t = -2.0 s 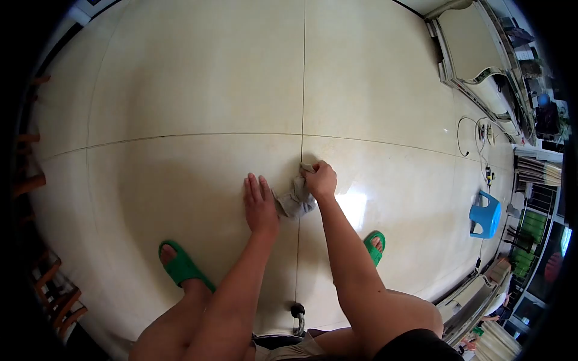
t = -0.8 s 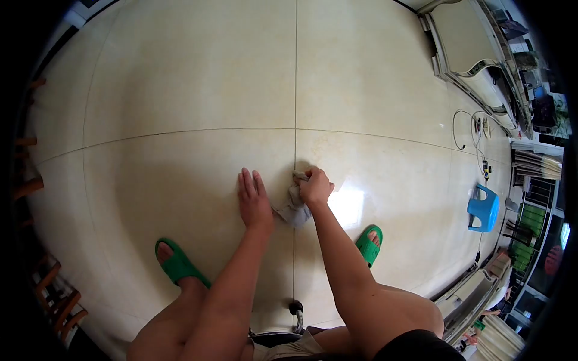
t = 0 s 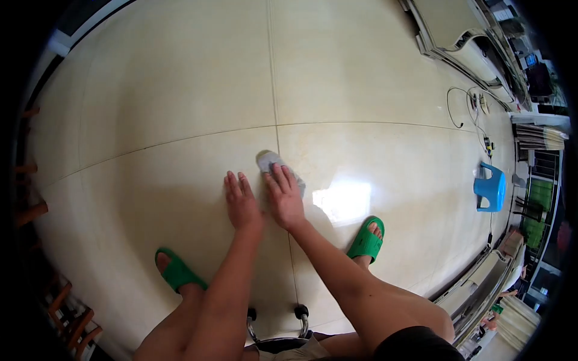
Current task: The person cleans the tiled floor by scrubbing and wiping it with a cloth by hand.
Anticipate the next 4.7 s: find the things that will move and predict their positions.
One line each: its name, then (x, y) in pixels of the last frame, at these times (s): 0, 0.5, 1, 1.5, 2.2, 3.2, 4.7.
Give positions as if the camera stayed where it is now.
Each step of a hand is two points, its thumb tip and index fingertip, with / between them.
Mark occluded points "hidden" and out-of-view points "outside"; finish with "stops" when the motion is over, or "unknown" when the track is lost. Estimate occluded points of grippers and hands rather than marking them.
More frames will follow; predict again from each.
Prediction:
grey cleaning cloth: (275, 169) (400, 168) (305, 118) (399, 164) (364, 131) (371, 77) (251, 211)
right hand: (274, 192)/(270, 174) (390, 169)/(401, 163) (299, 136)/(299, 118) (386, 169)/(396, 159) (355, 148)/(362, 129) (358, 85)/(368, 76) (254, 230)/(245, 214)

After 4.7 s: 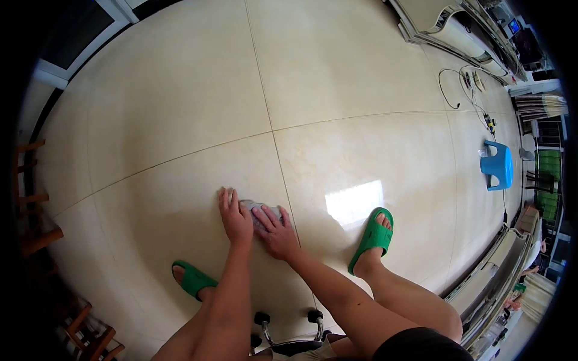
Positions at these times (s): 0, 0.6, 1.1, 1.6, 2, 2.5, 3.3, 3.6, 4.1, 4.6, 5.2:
grey cleaning cloth: (257, 215) (337, 191) (405, 193) (373, 138) (407, 128) (353, 158) (304, 209) (308, 216) (348, 232) (297, 220) (301, 181)
left hand: (242, 204)/(236, 191) (268, 220)/(236, 193) (266, 220)/(237, 192) (261, 219)/(234, 191) (264, 221)/(235, 192) (260, 221)/(231, 190) (303, 222)/(300, 201) (307, 228)/(304, 205) (340, 239)/(336, 205) (295, 220)/(288, 205) (296, 181)/(291, 177)
right hand: (263, 233)/(252, 218) (323, 208)/(331, 191) (392, 199)/(403, 190) (363, 151)/(369, 136) (398, 136)/(405, 126) (348, 179)/(350, 160) (300, 220)/(294, 208) (306, 231)/(299, 219) (365, 234)/(349, 223) (306, 224)/(296, 210) (307, 184)/(303, 164)

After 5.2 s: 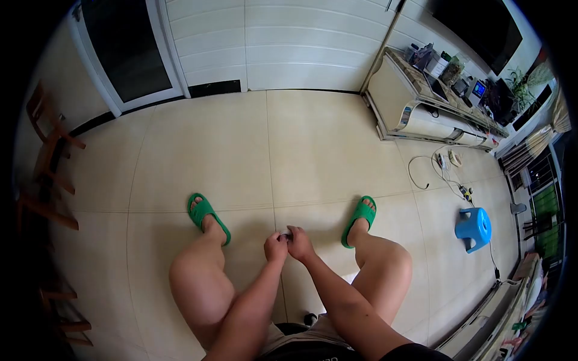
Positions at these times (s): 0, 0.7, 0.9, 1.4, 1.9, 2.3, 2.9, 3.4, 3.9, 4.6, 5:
grey cleaning cloth: (285, 235) (293, 189) (302, 186) (334, 175) (281, 155) (297, 156) (319, 145) (320, 131) (293, 151) (359, 151) (287, 156)
left hand: (283, 235)/(281, 233) (287, 187)/(285, 189) (297, 178)/(296, 180) (282, 173)/(269, 160) (274, 173)/(260, 154) unknown
right hand: (288, 236)/(287, 225) (294, 190)/(296, 180) (301, 186)/(304, 181) (328, 180)/(340, 173) (286, 163)/(283, 152) (301, 163)/(298, 155) (315, 151)/(321, 144) (317, 135)/(323, 129) (293, 157)/(294, 148) (353, 152)/(362, 150) (286, 163)/(284, 154)

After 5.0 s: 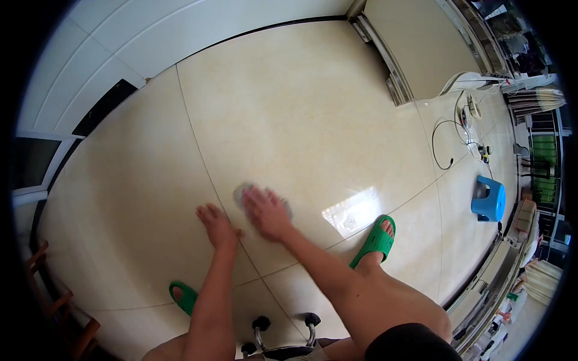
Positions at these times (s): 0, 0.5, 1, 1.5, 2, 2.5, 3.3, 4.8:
grey cleaning cloth: (250, 199) (372, 176) (260, 255) (260, 193) (229, 235) (240, 274) (277, 309) (219, 331)
left hand: (239, 232)/(208, 205) (239, 233)/(207, 205) (237, 234)/(208, 207) (222, 240)/(209, 225) (206, 256)/(192, 243) (210, 257)/(199, 244) (255, 295)/(249, 281) (199, 330)/(208, 320)
right hand: (253, 217)/(245, 198) (367, 182)/(376, 171) (263, 268)/(256, 254) (251, 209)/(257, 187) (236, 249)/(223, 235) (244, 287)/(232, 275) (262, 297)/(256, 289) (210, 328)/(210, 314)

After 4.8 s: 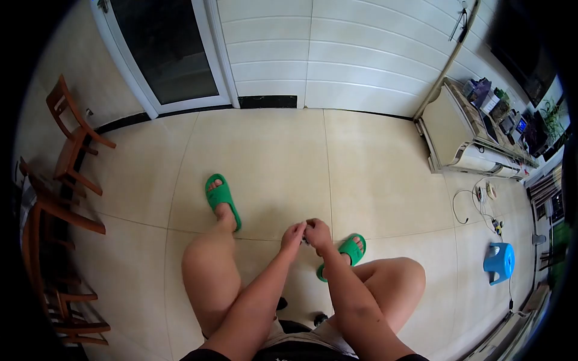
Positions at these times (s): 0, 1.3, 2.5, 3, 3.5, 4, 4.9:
grey cleaning cloth: (306, 236) (285, 205) (272, 178) (331, 177) (284, 160) (279, 167) (261, 189)
left hand: (300, 221)/(305, 224) (277, 195)/(281, 197) (265, 178)/(263, 177) (264, 183)/(259, 183) (257, 184)/(252, 182) (256, 184)/(253, 182) (259, 187)/(261, 183)
right hand: (307, 225)/(308, 222) (287, 193)/(294, 193) (265, 184)/(269, 173) (321, 180)/(329, 167) (280, 167)/(279, 157) (275, 175)/(274, 164) (260, 185)/(268, 176)

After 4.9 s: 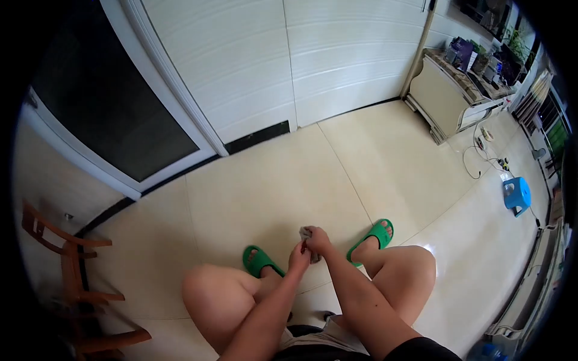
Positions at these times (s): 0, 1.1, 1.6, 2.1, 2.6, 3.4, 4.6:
grey cleaning cloth: (309, 244) (297, 206) (260, 191) (342, 165) (259, 167) (235, 166) (286, 148)
left hand: (310, 246)/(307, 239) (269, 231)/(266, 230) (258, 214)/(251, 215) (258, 208)/(248, 205) (254, 203)/(243, 200) (265, 217)/(254, 208) (260, 206)/(247, 199)
right hand: (304, 239)/(306, 226) (299, 206)/(303, 196) (259, 204)/(254, 191) (334, 173)/(341, 160) (262, 175)/(256, 169) (233, 173)/(230, 168) (287, 157)/(285, 147)

